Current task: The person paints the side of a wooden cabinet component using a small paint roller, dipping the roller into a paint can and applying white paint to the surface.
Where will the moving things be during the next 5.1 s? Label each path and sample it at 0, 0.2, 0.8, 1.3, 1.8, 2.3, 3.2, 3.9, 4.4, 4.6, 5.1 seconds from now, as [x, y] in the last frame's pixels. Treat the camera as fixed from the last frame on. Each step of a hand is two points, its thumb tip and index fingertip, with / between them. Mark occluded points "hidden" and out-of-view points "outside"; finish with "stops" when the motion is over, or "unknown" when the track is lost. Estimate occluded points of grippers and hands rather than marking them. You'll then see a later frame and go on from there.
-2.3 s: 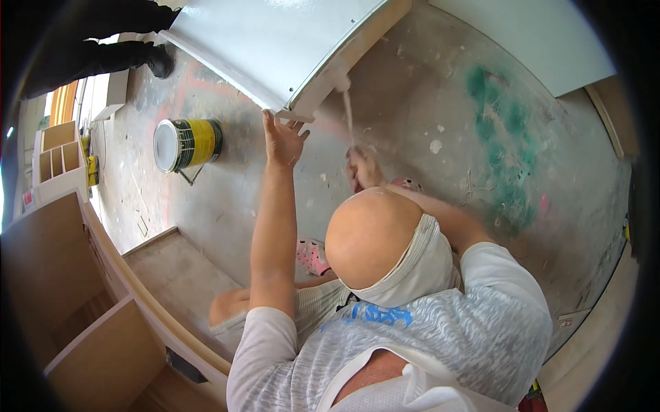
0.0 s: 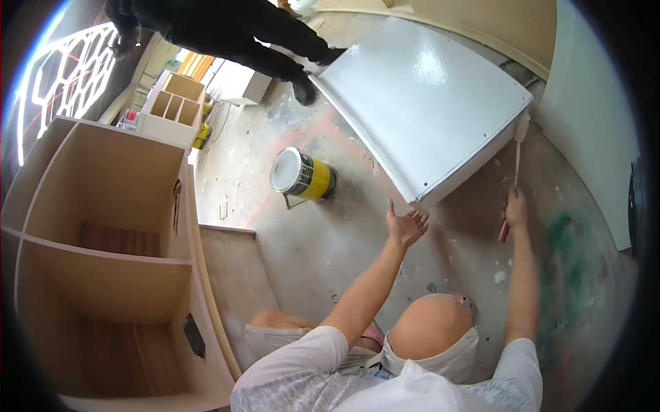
small paint roller with red and yellow handle: [517, 167] [495, 203] [526, 160] [502, 176] [543, 192] [544, 152] [550, 198] [576, 218] [543, 211] [545, 224] [531, 176]
left hand: [387, 197]/[421, 202] [403, 192]/[432, 200] [390, 189]/[418, 196] [387, 190]/[414, 196] [382, 188]/[413, 195] [385, 187]/[415, 195] [394, 188]/[420, 199] [376, 193]/[401, 198] [375, 189]/[404, 190] [385, 193]/[413, 195] [398, 187]/[413, 191]
right hand: [510, 187]/[504, 190] [478, 233]/[479, 226] [519, 168]/[513, 180] [491, 192]/[486, 203] [544, 222]/[551, 204] [566, 181]/[560, 160] [546, 231]/[555, 218] [552, 239]/[553, 236] [526, 236]/[519, 234] [528, 246]/[527, 243] [526, 193]/[519, 197]

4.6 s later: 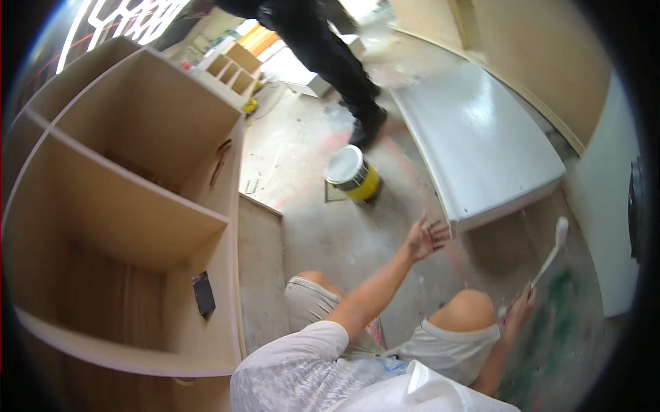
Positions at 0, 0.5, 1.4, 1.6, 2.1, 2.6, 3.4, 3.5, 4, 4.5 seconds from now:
small paint roller with red and yellow handle: [547, 264] [542, 222] [487, 248] [511, 249] [488, 263] [476, 248] [482, 248] [479, 248] [492, 254] [505, 230]
left hand: [420, 206]/[442, 214] [431, 204]/[442, 211] [433, 196]/[438, 200] [431, 195]/[438, 201] [431, 195]/[436, 199] [436, 194]/[426, 193] [436, 195]/[432, 191] [436, 191]/[439, 196] [426, 189]/[436, 199] [420, 190]/[432, 201]
right hand: [530, 280]/[528, 278] [535, 234]/[528, 238] [480, 274]/[478, 281] [506, 267]/[503, 274] [480, 296]/[483, 288] [479, 274]/[482, 265] [494, 272]/[494, 279] [487, 273]/[488, 279] [497, 282]/[500, 286] [508, 251]/[510, 253]

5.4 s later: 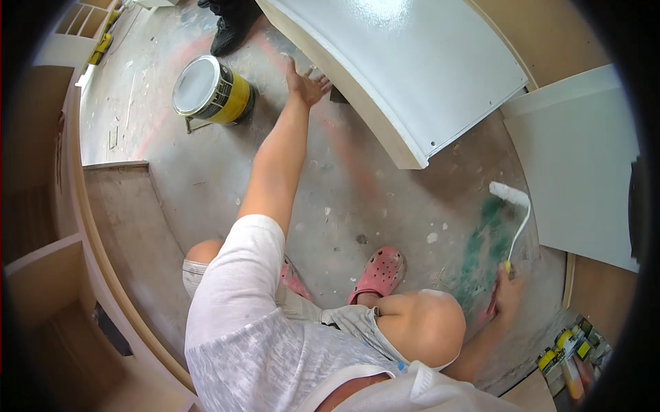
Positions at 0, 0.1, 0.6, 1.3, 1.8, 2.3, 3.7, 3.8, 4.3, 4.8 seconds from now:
small paint roller with red and yellow handle: [519, 232] [518, 248] [535, 254] [516, 217] [507, 177] [503, 145] [479, 140] [486, 136] [477, 136] [460, 140]
white-painted wooden drawer: [402, 67] [412, 75] [400, 82] [386, 92] [394, 82] [392, 73] [389, 69] [383, 70] [379, 70] [372, 71]
left hand: [291, 57]/[315, 67] [290, 57]/[319, 66] [310, 81]/[345, 86] [407, 118]/[373, 95] [282, 125]/[313, 108] [291, 120]/[312, 110] [297, 135]/[323, 122] [293, 134]/[317, 121] [298, 133]/[319, 124] [289, 132]/[311, 123]
right hand: [501, 263]/[504, 260] [495, 281]/[496, 279] [501, 286]/[508, 280] [486, 265]/[500, 247] [501, 217]/[510, 201] [523, 179]/[521, 171] [468, 172]/[487, 160] [470, 171]/[481, 160] [456, 172]/[474, 160] [440, 162]/[451, 158]

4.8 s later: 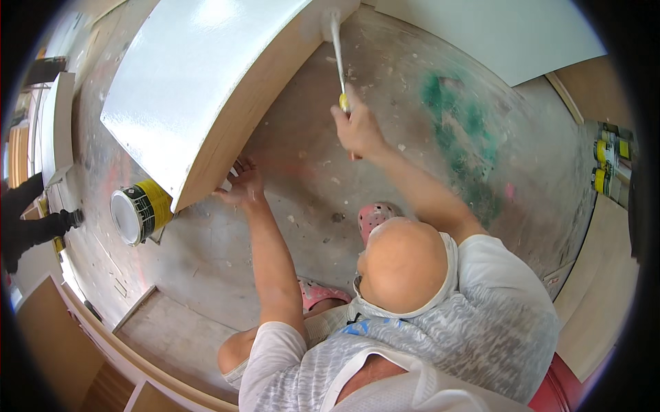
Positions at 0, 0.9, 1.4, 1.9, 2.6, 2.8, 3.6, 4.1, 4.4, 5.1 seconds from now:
small paint roller with red and yellow handle: [339, 64] [411, 7] [253, 67] [110, 234] [117, 233] [121, 228] [118, 236] [114, 214] [118, 191] [306, 148]
white-painted wooden drawer: [214, 88] [225, 81] [211, 61] [211, 61] [211, 61] [211, 61] [211, 61] [211, 61] [211, 61] [209, 83]
left hand: [209, 188]/[222, 162] [217, 184]/[230, 155] [218, 194]/[227, 158] [231, 181]/[255, 147] [231, 188]/[253, 158] [234, 180]/[256, 153] [231, 188]/[257, 158] [231, 195]/[252, 165] [237, 193]/[259, 167] [195, 197]/[213, 163]
right hand: [339, 101]/[347, 87] [399, 42]/[406, 44] [338, 0]/[276, 2] [100, 224]/[102, 214] [113, 221]/[117, 210] [114, 222]/[117, 213] [110, 225]/[112, 215] [119, 200]/[119, 195] [131, 193]/[144, 189] [353, 155]/[350, 141]

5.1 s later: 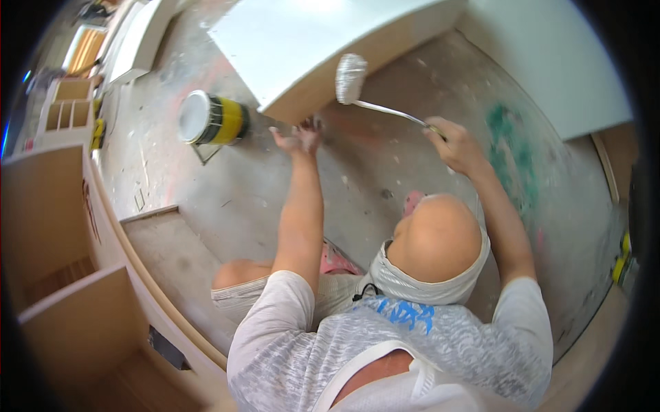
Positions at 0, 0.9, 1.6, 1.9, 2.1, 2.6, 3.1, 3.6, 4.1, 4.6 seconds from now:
small paint roller with red and yellow handle: [390, 111] [393, 94] [392, 93] [408, 75] [432, 48] [408, 76] [423, 59] [409, 93] [414, 124] [465, 71]
left hand: [266, 131]/[294, 110] [289, 126]/[319, 116] [295, 127]/[327, 122] [291, 130]/[322, 124] [297, 128]/[328, 123] [295, 132]/[323, 127] [306, 132]/[335, 128] [318, 127]/[355, 125] [335, 118]/[379, 122] [334, 120]/[374, 122]
right hand: [425, 129]/[425, 120] [414, 132]/[419, 111] [393, 135]/[404, 110] [404, 112]/[407, 106] [420, 81]/[424, 77] [405, 113]/[410, 104] [418, 92]/[423, 82] [413, 138]/[416, 117] [426, 165]/[431, 138] [458, 99]/[462, 88]

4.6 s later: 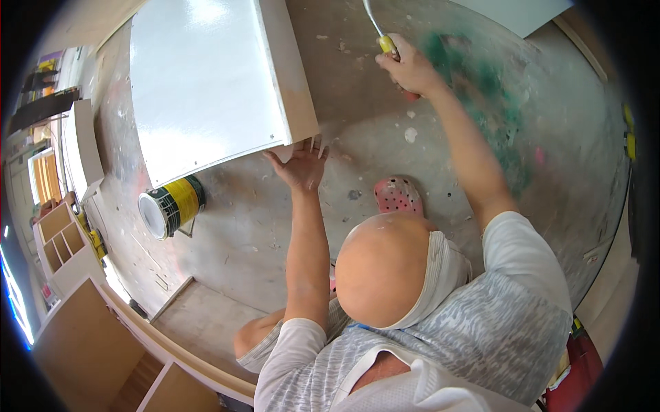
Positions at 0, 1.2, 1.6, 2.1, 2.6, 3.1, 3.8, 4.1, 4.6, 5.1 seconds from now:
small paint roller with red and yellow handle: [372, 19] [357, 110] [369, 137] [372, 121] [373, 113] [386, 98] [366, 148] [347, 56] [402, 96] [321, 22]
white-painted wooden drawer: [211, 82] [219, 91] [219, 101] [221, 100] [223, 98] [220, 94] [218, 90] [223, 82] [215, 89] [229, 88]
left hand: [265, 150]/[308, 125] [265, 141]/[310, 119] [265, 140]/[310, 119] [266, 139]/[309, 118] [271, 135]/[313, 118] [263, 145]/[309, 121] [263, 146]/[307, 121] [269, 143]/[315, 117] [264, 147]/[310, 119] [274, 140]/[324, 109]
right hand: [380, 56]/[380, 40] [395, 151]/[388, 128] [418, 175]/[409, 152] [450, 112]/[426, 93] [427, 93]/[406, 86] [455, 160]/[444, 128] [419, 189]/[410, 156] [380, 107]/[378, 87] [448, 190]/[437, 165] [355, 46]/[338, 63]

